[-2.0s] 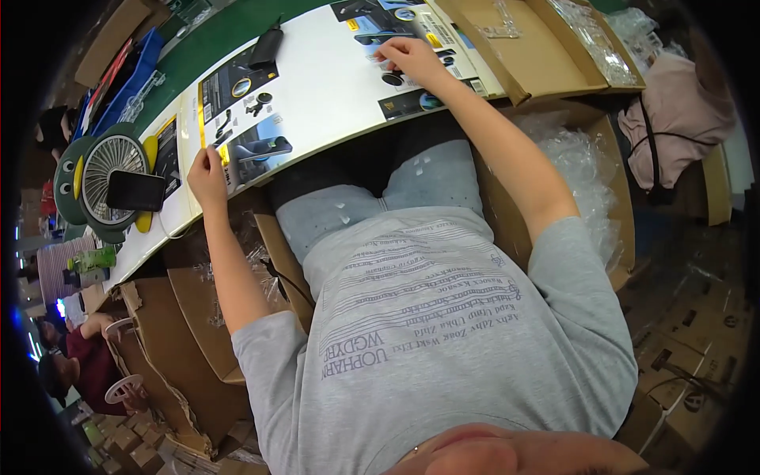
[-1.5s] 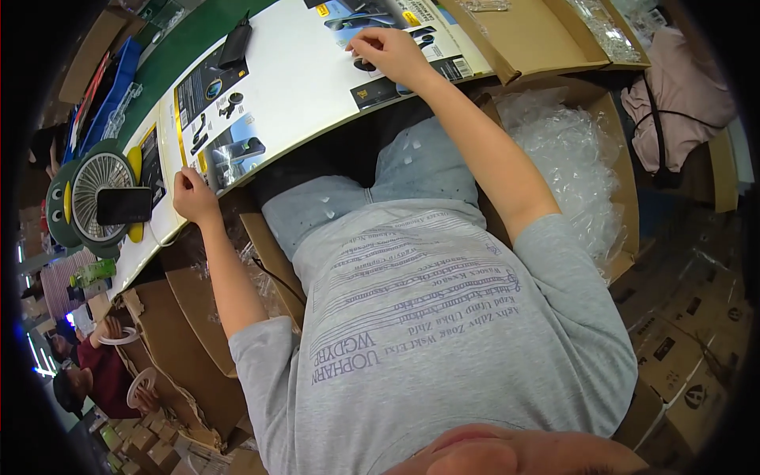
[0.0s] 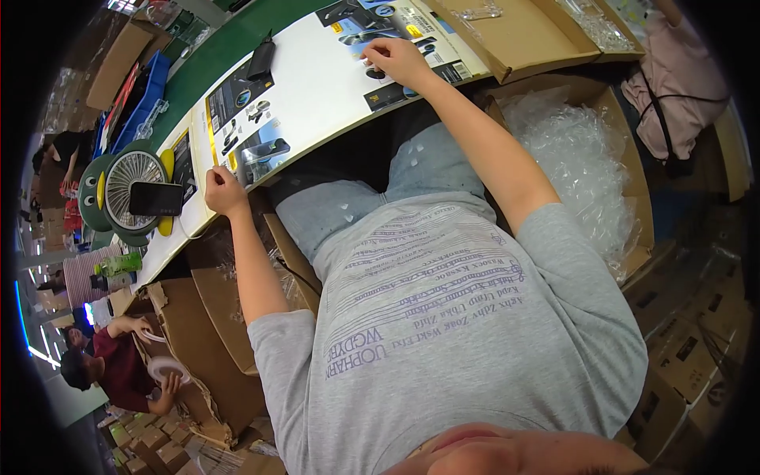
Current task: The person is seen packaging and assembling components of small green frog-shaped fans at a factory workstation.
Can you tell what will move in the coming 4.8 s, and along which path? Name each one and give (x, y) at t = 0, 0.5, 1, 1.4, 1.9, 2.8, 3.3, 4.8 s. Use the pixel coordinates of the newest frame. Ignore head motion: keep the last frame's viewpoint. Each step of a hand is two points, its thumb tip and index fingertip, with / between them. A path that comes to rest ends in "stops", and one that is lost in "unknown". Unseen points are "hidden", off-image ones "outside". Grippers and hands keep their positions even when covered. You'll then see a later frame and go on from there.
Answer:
green penguin-shaped desk fan: (127, 194) (127, 194) (127, 194) (127, 194) (127, 194) (127, 194) (138, 204) (70, 231)
left hand: (215, 164)/(221, 170) (226, 169)/(233, 177) (228, 171)/(235, 183) (231, 176)/(237, 188) (165, 233)/(166, 235) (149, 163)/(147, 161) (103, 203)/(91, 187) unknown
right hand: (367, 54)/(365, 58) (379, 57)/(379, 64) (385, 59)/(383, 65) (387, 69)/(385, 75) (383, 70)/(383, 78) (385, 71)/(383, 77) (365, 71)/(364, 77) (78, 188)/(84, 182)

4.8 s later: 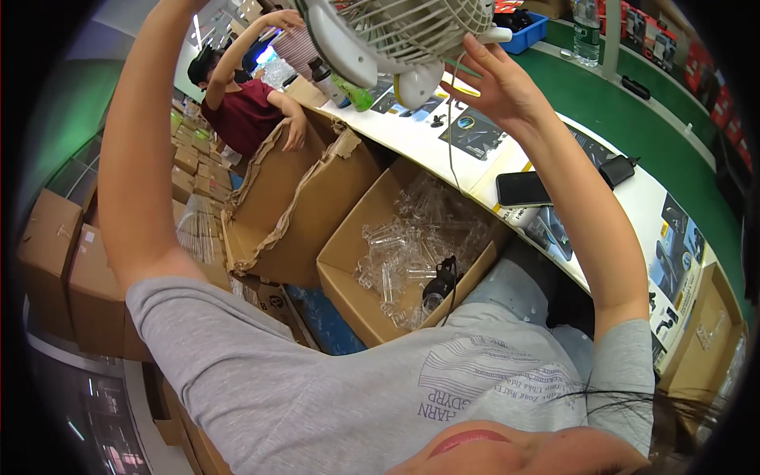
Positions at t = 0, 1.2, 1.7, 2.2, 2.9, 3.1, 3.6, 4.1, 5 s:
green penguin-shaped desk fan: (398, 33) outside outside outside outside outside outside (399, 61) (423, 93)
left hand: outside outside outside outside outside outside outside (343, 9)/outside (418, 36)/(409, 21)
right hand: (468, 37)/(460, 33) outside outside outside (450, 2)/(455, 4) (450, 2)/(453, 6) (433, 9)/(439, 13) (534, 56)/(526, 62) (596, 201)/(592, 198)

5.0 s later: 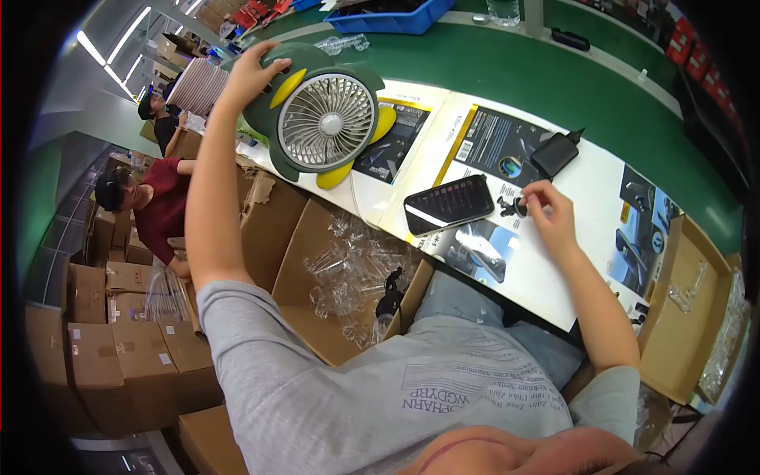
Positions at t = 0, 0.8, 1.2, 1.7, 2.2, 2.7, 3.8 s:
black smartphone: (449, 204) (458, 201) (463, 200) (459, 203) (460, 201) (458, 203) (338, 149)
left hand: (285, 62)/(276, 44) (452, 232)/(447, 186) (456, 229)/(447, 183) (457, 235)/(451, 185) (445, 233)/(439, 174) (442, 236)/(438, 186) (370, 149)/(313, 159)
right hand: (531, 196)/(525, 194) (529, 196)/(524, 193) (538, 197)/(533, 195) (551, 205)/(547, 205) (546, 197)/(543, 196) (536, 193)/(531, 191) (533, 192)/(528, 191)

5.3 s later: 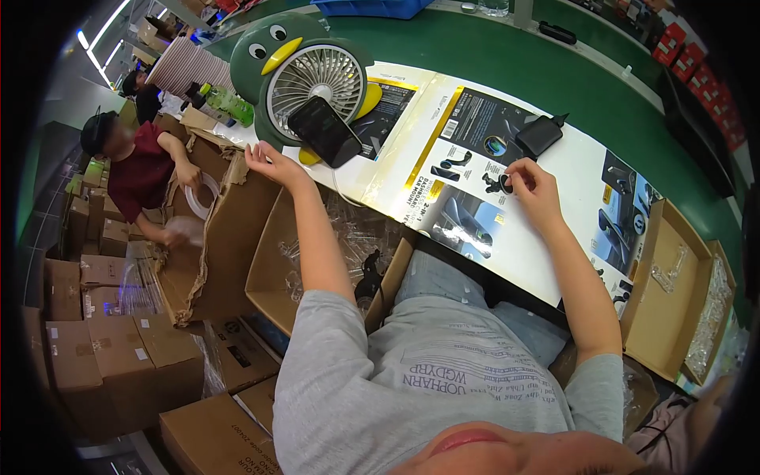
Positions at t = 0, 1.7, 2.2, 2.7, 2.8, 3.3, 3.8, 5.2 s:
left hand: (260, 144)/(250, 145) (263, 126)/(273, 116) (287, 161)/(267, 154) (425, 190)/(425, 183) (424, 190)/(424, 181) (431, 193)/(430, 179) (441, 193)/(436, 173) (428, 177)/(426, 163)
right hand: (515, 177)/(510, 175) (514, 177)/(510, 178) (514, 176)/(510, 174) (509, 166)/(510, 177) (508, 168)/(516, 181) (513, 174)/(525, 180) (512, 183)/(524, 198) (594, 293)/(594, 288)

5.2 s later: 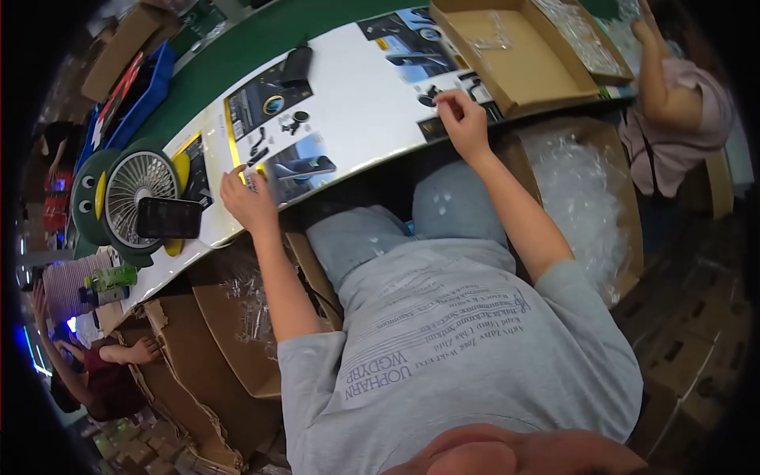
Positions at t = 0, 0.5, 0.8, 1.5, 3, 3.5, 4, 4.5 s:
left hand: (252, 175)/(242, 168) (242, 175)/(232, 168) (248, 176)/(239, 170) (244, 184)/(237, 179) (238, 198)/(241, 192) stops
right hand: (445, 106)/(441, 103) (403, 192)/(399, 190) (403, 198)/(401, 197) (378, 222)/(374, 222) (376, 216)/(372, 220) stops

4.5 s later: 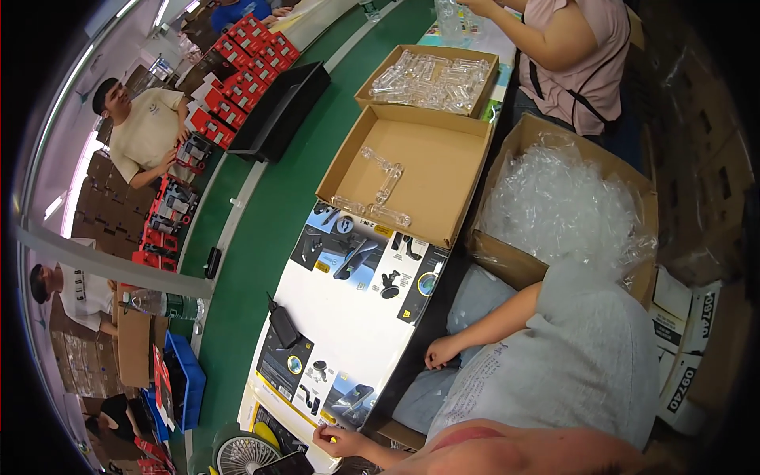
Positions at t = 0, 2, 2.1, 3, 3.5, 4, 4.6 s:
left hand: (321, 432)/(322, 428) (320, 433)/(321, 428) (320, 432)/(321, 427) (323, 425)/(323, 422) (328, 424)/(328, 421) (341, 410)/(321, 405) (306, 310)/(288, 303)
right hand: (430, 367)/(431, 370) (430, 367)/(431, 371) (430, 367)/(431, 370) (437, 368)/(436, 370) (445, 367)/(443, 369) (439, 379)/(429, 382) (357, 421)/(348, 422)

